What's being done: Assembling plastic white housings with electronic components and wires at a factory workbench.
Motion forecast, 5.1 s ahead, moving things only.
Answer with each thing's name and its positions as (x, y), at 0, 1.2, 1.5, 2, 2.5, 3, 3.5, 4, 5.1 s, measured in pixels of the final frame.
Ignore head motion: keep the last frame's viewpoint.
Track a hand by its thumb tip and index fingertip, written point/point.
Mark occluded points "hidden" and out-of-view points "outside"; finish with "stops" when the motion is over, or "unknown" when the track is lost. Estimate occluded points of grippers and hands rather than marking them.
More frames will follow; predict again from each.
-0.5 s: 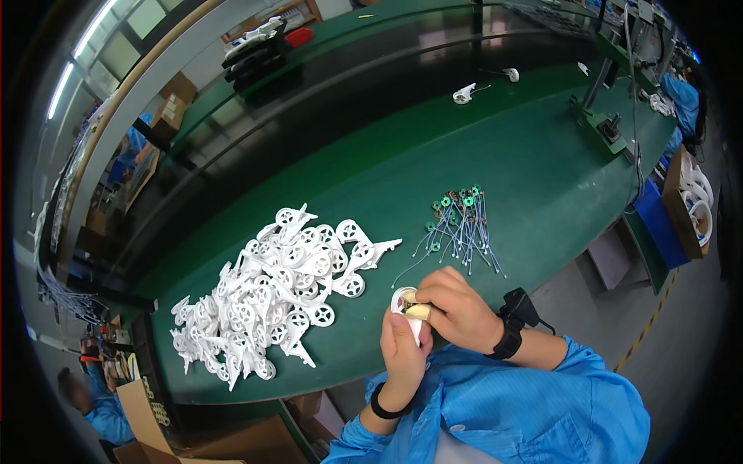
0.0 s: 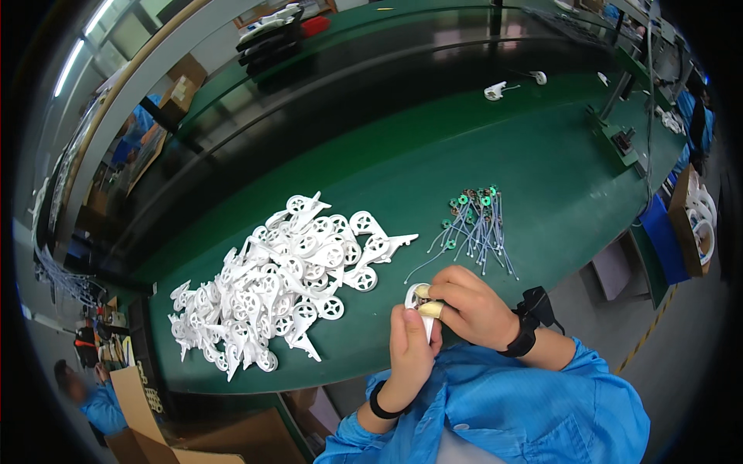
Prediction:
white plastic housing with wired component: (419, 303) (472, 124) stops
white plastic housing: (365, 224) (365, 219) (388, 226) (403, 266) (403, 293) (407, 299) (423, 296) (435, 299) (437, 299)
small round circuit board with wire: hidden hidden (490, 194) (504, 197) (534, 204) (472, 289) (455, 289) (446, 298) (444, 299)
left hand: (405, 309)/(425, 313) (379, 223)/(349, 222) (382, 226)/(373, 208) (404, 265)/(401, 257) (418, 310)/(406, 286) (426, 312)/(407, 289) (433, 309)/(429, 290) (438, 316)/(432, 286) (445, 311)/(435, 285)
right hand: (435, 308)/(428, 297) (491, 199)/(490, 185) (490, 200)/(486, 188) (514, 200)/(507, 193) (541, 211)/(538, 191) (481, 294)/(473, 277) (454, 304)/(450, 269) (449, 306)/(449, 289) (455, 304)/(453, 291)

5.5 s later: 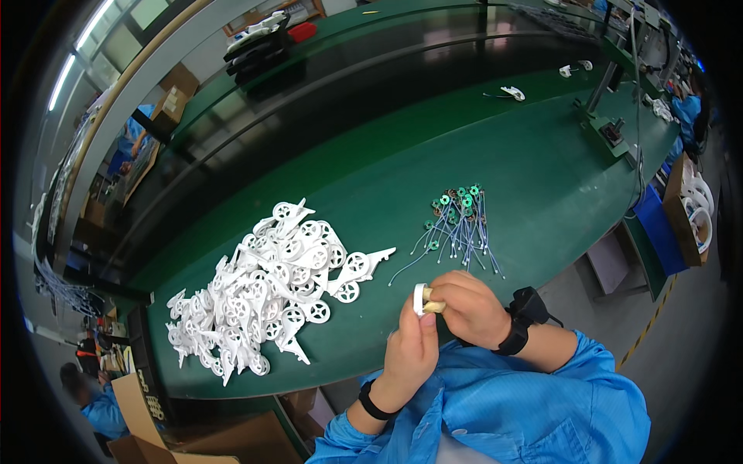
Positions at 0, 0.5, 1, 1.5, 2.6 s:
white plastic housing: (419, 300) (409, 303) (416, 301) (421, 300) (373, 123)
left hand: (426, 315)/(418, 289) (389, 306)/(420, 307) (412, 311)/(427, 309) (405, 315)/(424, 317) (371, 382)/(369, 386)
right hand: (441, 304)/(430, 295) (442, 295)/(432, 276) (434, 304)/(428, 298) (424, 308)/(422, 291) (428, 149)/(430, 154)

